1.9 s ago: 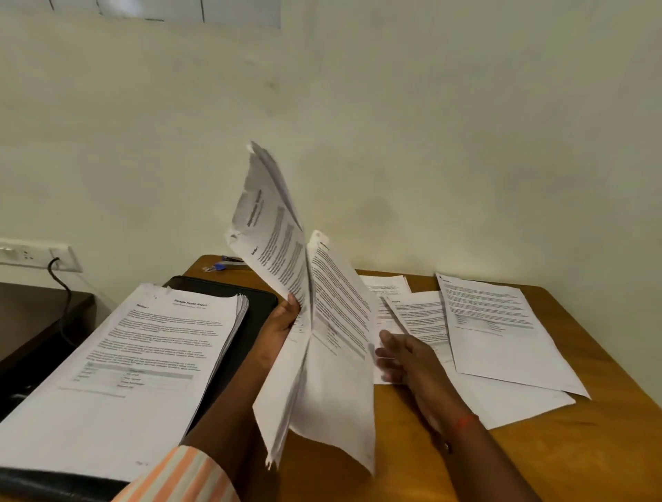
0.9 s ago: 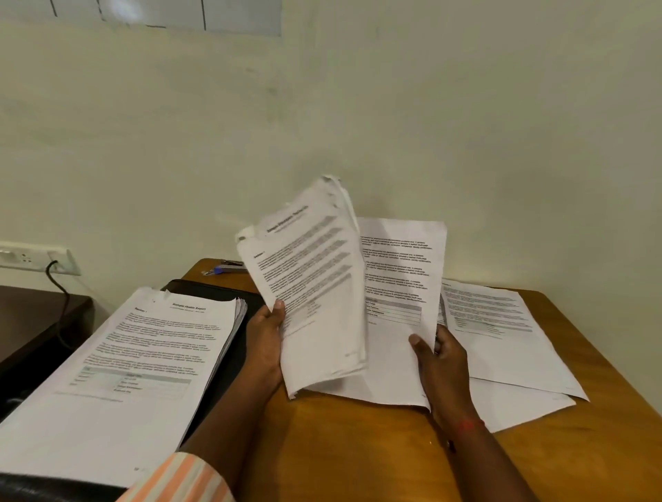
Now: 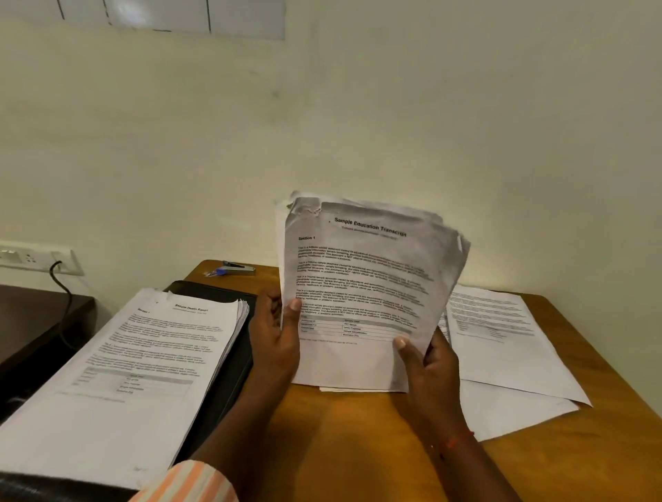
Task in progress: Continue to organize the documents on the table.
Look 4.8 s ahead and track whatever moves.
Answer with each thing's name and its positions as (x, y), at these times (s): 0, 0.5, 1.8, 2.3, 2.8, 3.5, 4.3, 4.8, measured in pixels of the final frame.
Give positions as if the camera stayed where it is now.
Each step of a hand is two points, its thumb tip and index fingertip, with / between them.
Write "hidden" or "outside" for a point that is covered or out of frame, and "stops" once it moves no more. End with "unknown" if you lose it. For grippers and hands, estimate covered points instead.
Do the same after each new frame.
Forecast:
stack of education transcript papers: (364, 295) (367, 294) (274, 267) (269, 267) (263, 267) (315, 277) (265, 258) (364, 319)
printed paper sheet: (373, 325) (373, 325) (373, 325) (362, 333) (338, 337) (363, 361) (375, 325) hidden
left hand: (297, 295)/(292, 292) (316, 304)/(302, 295) (281, 306)/(299, 302) unknown
right hand: (400, 340)/(408, 321) (400, 342)/(407, 326) (412, 337)/(406, 340) (359, 366)/(385, 344) (372, 360)/(373, 344) (390, 355)/(380, 328) (414, 339)/(425, 321) (391, 348)/(400, 329)

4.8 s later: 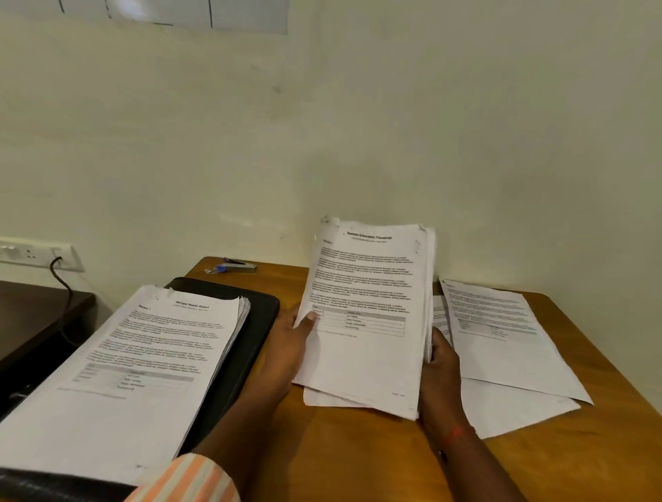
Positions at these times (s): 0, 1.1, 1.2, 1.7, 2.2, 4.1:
stack of education transcript papers: (367, 316) (378, 306) (379, 305) (380, 294) (378, 284) (295, 269)
printed paper sheet: (326, 400) (326, 400) (326, 400) (326, 400) (326, 400) (361, 323)
left hand: (313, 310)/(316, 302) (312, 302)/(313, 293) (311, 303)/(312, 298) (322, 309)/(320, 297) (330, 312)/(321, 297) (297, 316)/(303, 310)
right hand: (395, 345)/(404, 326) (426, 326)/(434, 320) (418, 329)/(431, 321) (411, 331)/(431, 316) (402, 332)/(413, 317) (382, 347)/(382, 337)

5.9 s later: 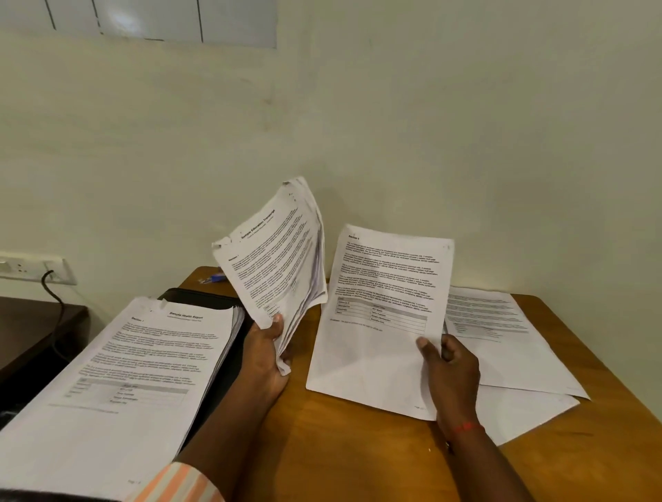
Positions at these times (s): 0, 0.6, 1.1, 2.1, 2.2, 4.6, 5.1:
stack of education transcript papers: (277, 264) (362, 320) (366, 325) (371, 295) (370, 293) hidden (302, 270)
printed paper sheet: (386, 298) (386, 298) (386, 298) hidden hidden (355, 350) (371, 316)
left hand: (284, 317)/(285, 309) (312, 325)/(312, 313) (311, 323)/(312, 306) (305, 314)/(310, 317) (303, 315)/(312, 320) unknown
right hand: (421, 339)/(422, 341) (407, 343)/(404, 340) (412, 334)/(400, 325) (406, 337)/(414, 323) (404, 339)/(414, 322) (367, 374)/(399, 339) (381, 354)/(402, 328)

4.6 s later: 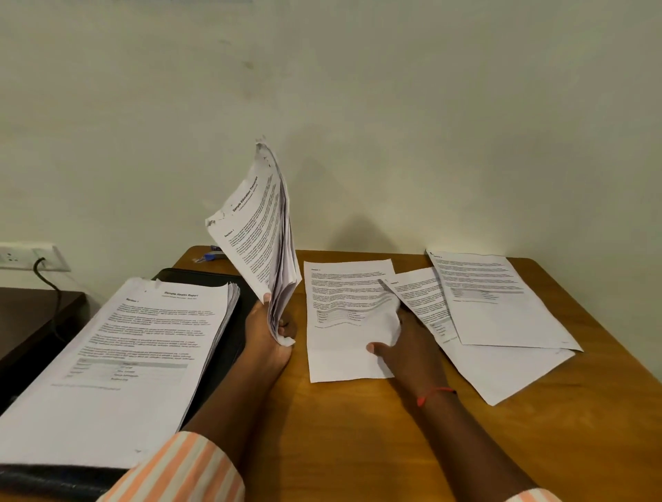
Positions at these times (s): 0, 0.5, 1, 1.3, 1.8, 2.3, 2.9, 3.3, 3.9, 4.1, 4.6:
stack of education transcript papers: hidden (295, 243) (276, 239) (352, 279) (351, 274) (349, 263) (362, 272) (358, 266) (357, 259) (358, 259) (364, 262)
printed paper sheet: (352, 319) (366, 284) (362, 276) hidden hidden hidden hidden hidden hidden hidden hidden
right hand: (364, 341)/(395, 307) (376, 321)/(397, 295) (383, 318)/(406, 295) (385, 311)/(392, 295) (408, 298)/(395, 298) (392, 309)/(403, 300) (395, 305)/(412, 289) (391, 305)/(408, 286) (385, 310)/(394, 291) (386, 309)/(397, 290) (392, 306)/(407, 286)

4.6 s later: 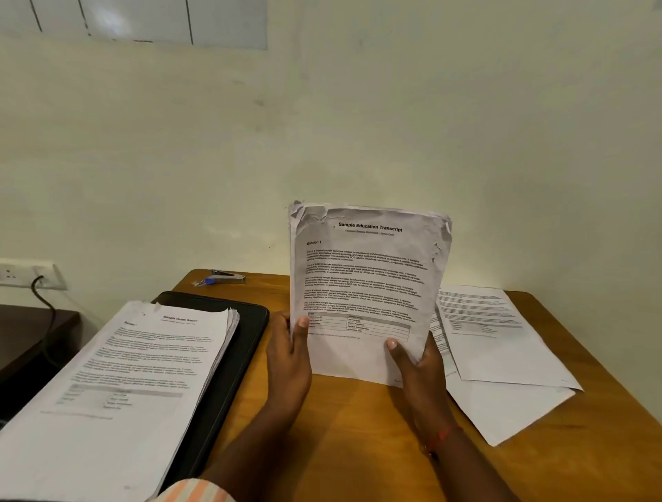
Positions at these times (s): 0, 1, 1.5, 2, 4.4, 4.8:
stack of education transcript papers: (365, 293) (321, 287) (282, 273) (277, 274) (281, 272) (363, 332)
printed paper sheet: (484, 391) (484, 391) (451, 370) (413, 370) (455, 392) (455, 392)
printed paper sheet: (494, 334) (494, 334) (494, 334) (494, 334) (369, 345) (343, 413)
left hand: (307, 318)/(304, 320) (283, 323)/(286, 313) (279, 323)/(286, 323) (279, 325)/(290, 328) (276, 328)/(281, 332) (306, 327)/(312, 326)
right hand: (392, 339)/(407, 318) (416, 332)/(393, 339) (388, 365)/(397, 354) (358, 380)/(373, 350) (399, 353)/(412, 344) (404, 337)/(391, 327)

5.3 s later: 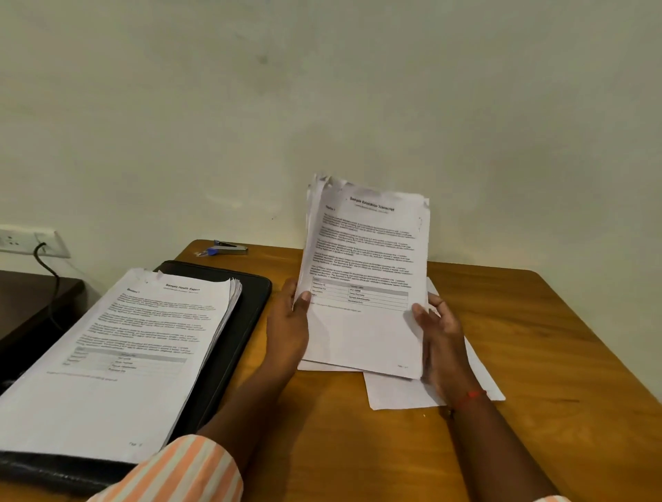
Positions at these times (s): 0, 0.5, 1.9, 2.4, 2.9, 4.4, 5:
stack of education transcript papers: (365, 277) (371, 272) (321, 256) (391, 311) (381, 302) (383, 348) (383, 335)
printed paper sheet: (419, 381) (419, 381) (410, 343) (349, 379) hidden hidden hidden
left hand: (308, 290)/(308, 276) (312, 281)/(309, 277) (284, 298)/(289, 292) (329, 315)/(338, 316) (320, 307)/(330, 304) (318, 310)/(308, 300) (322, 333)/(307, 318)
right hand: (416, 302)/(414, 292) (404, 310)/(418, 295) (428, 335)/(466, 339) unknown

